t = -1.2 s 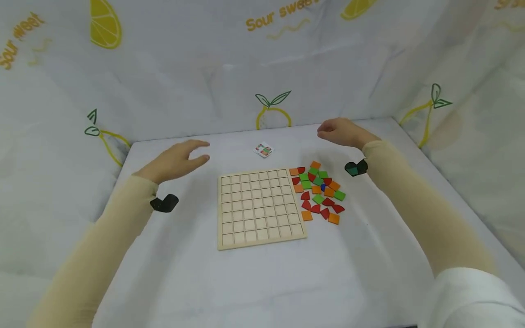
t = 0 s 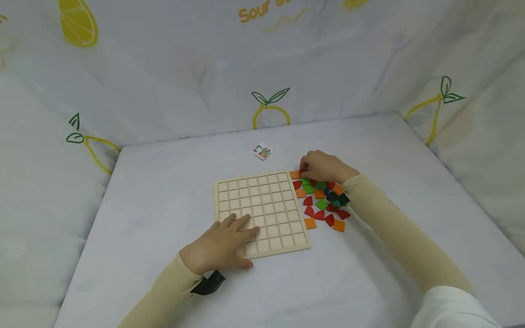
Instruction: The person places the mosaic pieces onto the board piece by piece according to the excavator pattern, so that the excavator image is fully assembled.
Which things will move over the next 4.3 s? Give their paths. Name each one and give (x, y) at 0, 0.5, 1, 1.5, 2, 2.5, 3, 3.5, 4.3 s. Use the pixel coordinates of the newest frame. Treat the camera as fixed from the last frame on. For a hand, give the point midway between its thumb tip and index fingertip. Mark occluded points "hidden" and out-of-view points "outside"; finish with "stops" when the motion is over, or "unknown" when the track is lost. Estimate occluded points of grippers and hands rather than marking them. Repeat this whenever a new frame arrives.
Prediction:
red quarter-circle tile: (303, 172) (300, 164) (280, 174) (277, 184) stops
left hand: (261, 248) (244, 245) (239, 242) stops
right hand: (308, 175) (305, 161) (285, 169) (280, 179) (277, 184) (277, 185) (296, 169) (314, 161) (310, 183)

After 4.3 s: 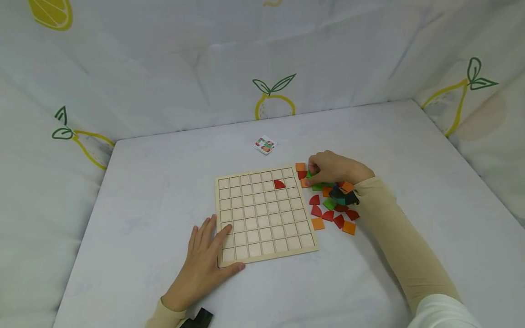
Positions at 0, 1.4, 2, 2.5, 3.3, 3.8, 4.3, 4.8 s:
orange square tile: (304, 182) (298, 169) (273, 167) (269, 177) (268, 185) stops
right hand: (317, 181) (306, 172) (280, 171) (274, 182) (271, 188) (282, 169) (305, 162) (306, 166)

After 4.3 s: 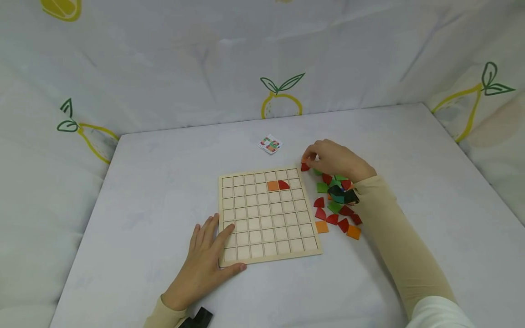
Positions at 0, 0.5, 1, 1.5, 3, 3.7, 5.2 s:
red quarter-circle tile: (304, 167) (305, 166) (306, 160) (291, 155) (262, 187) (261, 189) (267, 188)
right hand: (311, 163) (312, 167) (310, 164) (296, 161) (267, 185) (266, 190) (324, 153)

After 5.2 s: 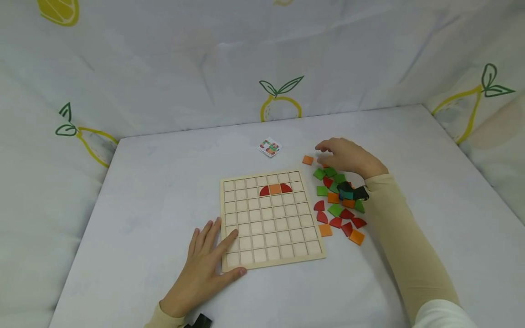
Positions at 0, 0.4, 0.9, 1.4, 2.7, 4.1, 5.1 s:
green square tile: (319, 174) (319, 174) (319, 174) (319, 174) (312, 171) (290, 197) (291, 198)
right hand: (324, 155) (333, 161) (333, 163) (332, 164) (314, 174) (296, 201) (321, 184)

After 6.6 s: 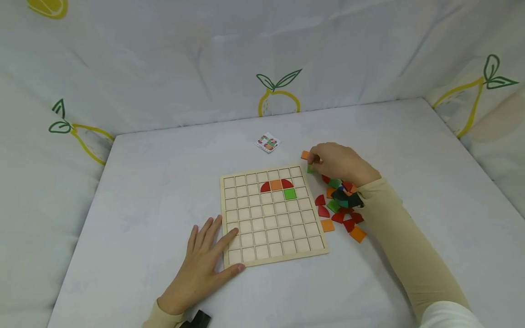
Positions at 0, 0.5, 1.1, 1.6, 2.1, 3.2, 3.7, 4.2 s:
green square tile: (310, 168) (294, 190) (293, 206) stops
green square tile: (345, 175) (345, 175) (345, 175) (345, 175) hidden (345, 174) (342, 173) (328, 176)
right hand: (317, 168) (301, 187) (297, 204) (297, 204) (301, 190) (349, 176) (345, 177) (329, 181)

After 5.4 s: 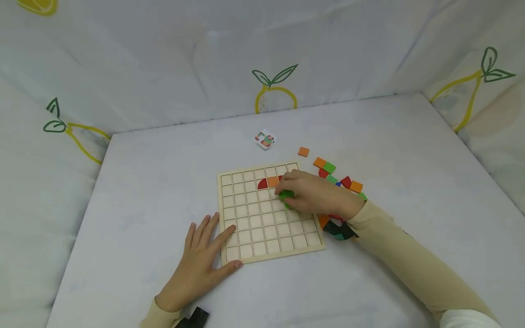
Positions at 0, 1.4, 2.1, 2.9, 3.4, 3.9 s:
green square tile: (286, 194) (278, 206) stops
right hand: (287, 201) (279, 212) (306, 176) (333, 171) (333, 170) (323, 173)

